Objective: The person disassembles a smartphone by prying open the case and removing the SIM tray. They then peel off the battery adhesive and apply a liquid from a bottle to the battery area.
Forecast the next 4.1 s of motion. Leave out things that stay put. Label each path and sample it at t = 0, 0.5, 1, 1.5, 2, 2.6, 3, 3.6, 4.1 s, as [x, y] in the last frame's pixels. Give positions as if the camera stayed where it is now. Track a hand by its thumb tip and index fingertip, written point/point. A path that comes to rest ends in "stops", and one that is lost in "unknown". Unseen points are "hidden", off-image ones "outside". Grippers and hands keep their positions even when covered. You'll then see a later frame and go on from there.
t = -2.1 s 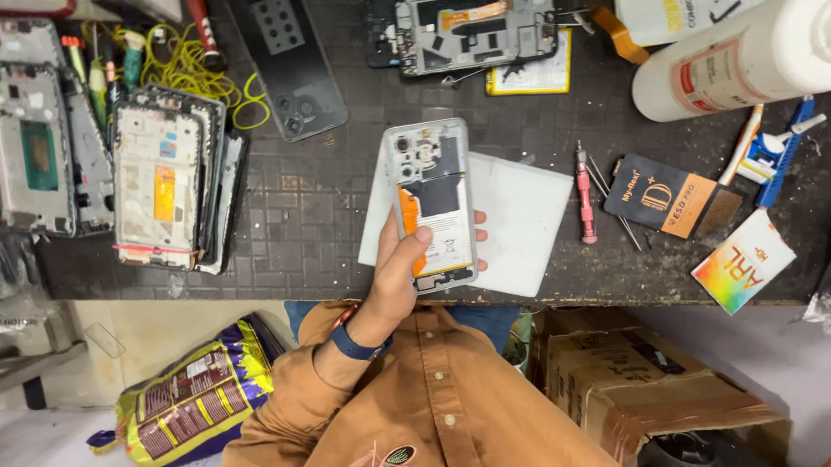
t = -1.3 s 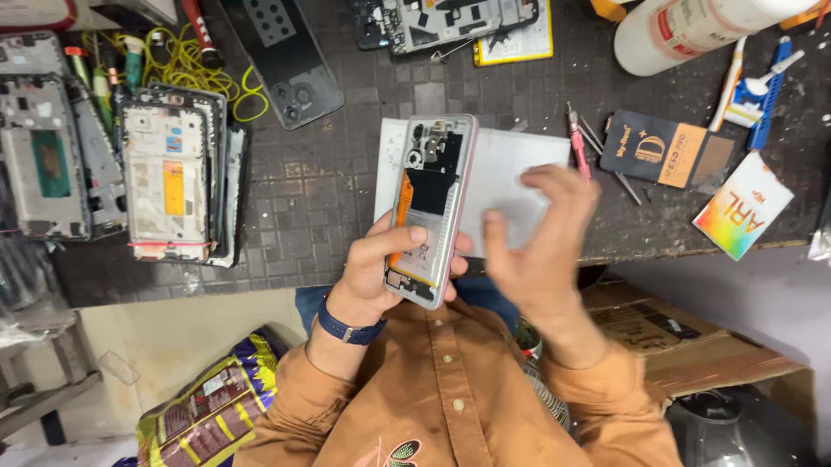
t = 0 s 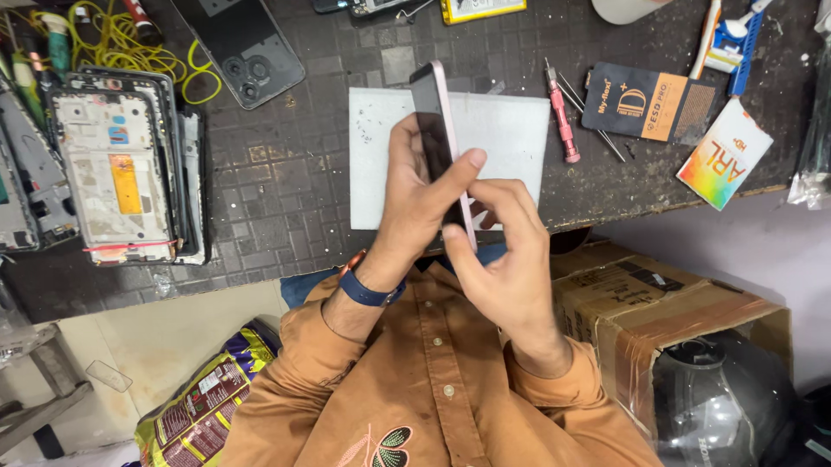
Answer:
pink smartphone with open back: [444, 156] [439, 150] [439, 152] [494, 141] [481, 153] [488, 153] stops
left hand: [475, 156]/[441, 116] [479, 154]/[438, 116] [481, 160]/[431, 118] [447, 178]/[410, 138] [408, 136]/[384, 92] [391, 92]/[370, 85] [375, 91]/[362, 88] [397, 102]/[387, 88] [390, 85]/[382, 88]
right hand: [461, 225]/[470, 189] [481, 228]/[478, 213] [481, 229]/[482, 210] [531, 189]/[520, 172] [532, 193]/[519, 174] [538, 193]/[526, 173] stops

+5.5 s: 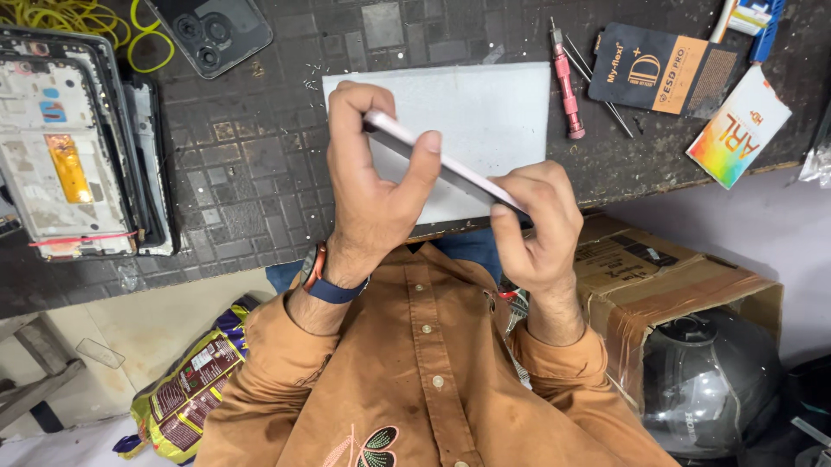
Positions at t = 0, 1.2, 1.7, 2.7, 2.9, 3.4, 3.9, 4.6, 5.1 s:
blue utility knife: [767, 30] [767, 30] [767, 30] [767, 30] [749, 57] [709, 118] [676, 170] [688, 204] [709, 187]
left hand: [434, 136]/[388, 113] [423, 129]/[380, 127] [424, 126]/[378, 126] [419, 131]/[381, 127] [422, 130]/[385, 131] [420, 130]/[381, 124] [427, 131]/[390, 126] [418, 138]/[377, 136] [418, 134]/[380, 137]
right hand: [497, 201]/[497, 184] [525, 188]/[515, 175] [519, 189]/[519, 177] [675, 108]/[689, 100] [784, 50]/[813, 42] [814, 117]/[808, 123] [687, 167]/[716, 149] [653, 190]/[746, 169] [674, 195]/[701, 177]

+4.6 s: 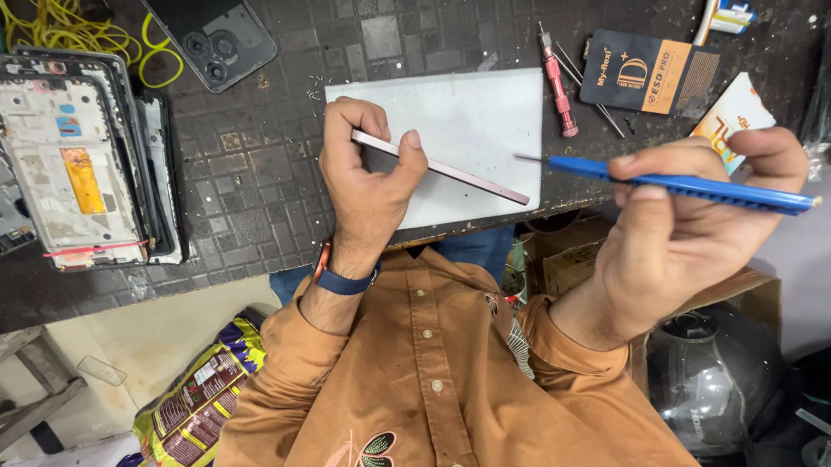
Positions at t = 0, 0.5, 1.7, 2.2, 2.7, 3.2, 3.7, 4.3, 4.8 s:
blue utility knife: [678, 185] [698, 169] [641, 219] [642, 211] [641, 219] [647, 204] [596, 262] [661, 187] [662, 204]
left hand: [417, 134]/[377, 133] [416, 130]/[379, 134] [492, 176]/[465, 150] [490, 178]/[464, 149] [492, 178]/[464, 149] [493, 176]/[465, 147] stops
right hand: [645, 174]/[732, 150] [665, 179]/[691, 161] [560, 182]/[613, 194] [553, 184]/[604, 197] [540, 187]/[604, 195] [537, 178]/[595, 184] [521, 187]/[563, 201] [548, 172]/[579, 172] [543, 177]/[570, 177]

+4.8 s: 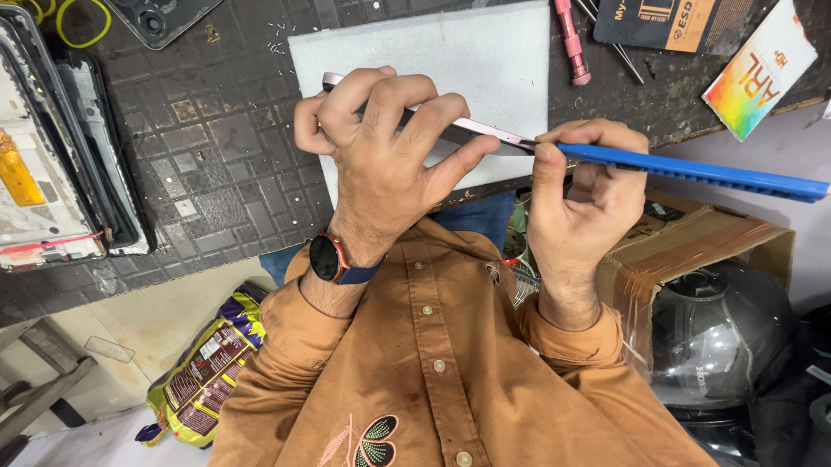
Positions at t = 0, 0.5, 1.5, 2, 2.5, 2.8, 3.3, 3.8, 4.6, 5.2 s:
blue utility knife: [688, 170] [682, 165] [683, 140] [651, 204] [675, 85] [603, 76] [561, 72] [594, 74] [578, 45] outside
right hand: [544, 141]/[576, 140] [537, 136]/[556, 135] [537, 134]/[559, 129] [523, 134]/[541, 133] [530, 129]/[543, 128] [528, 124]/[534, 124] [522, 122]/[521, 115] [524, 126]/[529, 117] [553, 95]/[544, 90] [750, 12]/[755, 1]

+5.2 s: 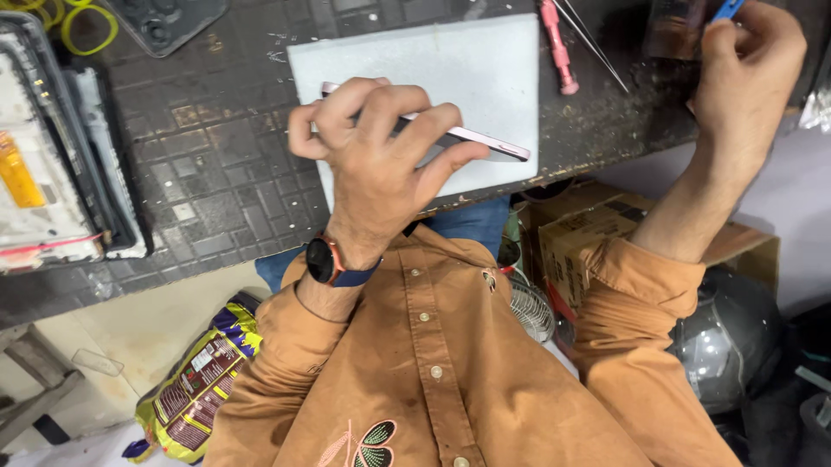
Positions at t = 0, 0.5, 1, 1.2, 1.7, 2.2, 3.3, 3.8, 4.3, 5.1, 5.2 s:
blue utility knife: [728, 10] outside stops
SIM tray: hidden hidden hidden hidden hidden hidden hidden [512, 144] [521, 145] [563, 82] [558, 64]
right hand: [725, 23]/[729, 12] [506, 153]/[518, 136] [511, 144]/[523, 138] [516, 143]/[527, 135] [521, 145]/[529, 136] [506, 148]/[524, 132] [506, 146]/[519, 132] [512, 146]/[516, 138] [524, 143]/[532, 136] [572, 70]/[575, 64] [565, 52]/[564, 45]

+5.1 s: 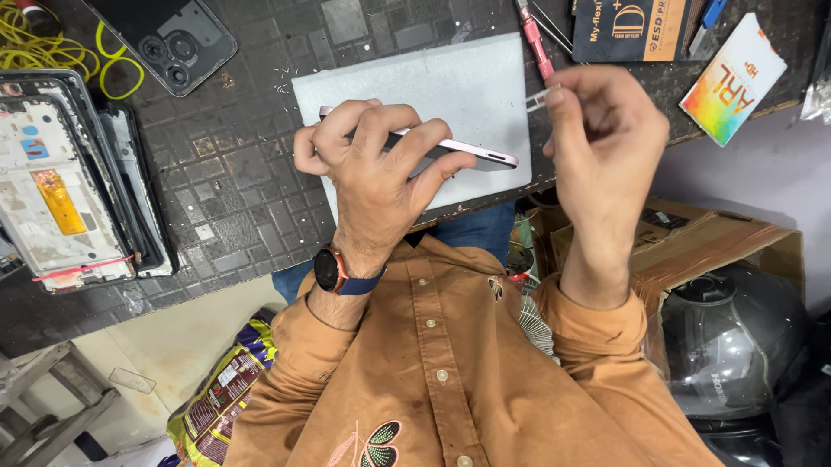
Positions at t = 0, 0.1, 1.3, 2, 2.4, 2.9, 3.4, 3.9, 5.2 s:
pink smartphone with open back: [419, 140] [420, 140] [420, 129] [433, 139] [426, 133] [398, 191] [277, 203] [297, 191] [398, 107]
SIM tray: [539, 100] [535, 84] [347, 28] [347, 28] [347, 28] [347, 28] [347, 28] [347, 28] hidden
left hand: [479, 164]/[443, 136] [479, 163]/[443, 136] [460, 141]/[448, 126] [446, 132]/[460, 116] [465, 146]/[451, 103] [411, 219]/[401, 207] [313, 209]/[287, 209] [328, 194]/[311, 195] [420, 115]/[406, 79]
right hand: [554, 87]/[556, 81] [547, 71]/[546, 64] outside [396, 231]/[407, 214] [397, 221]/[404, 214] [429, 219]/[434, 201] [310, 48]/[322, 38] [370, 101]/[369, 80] [449, 228]/[458, 200]

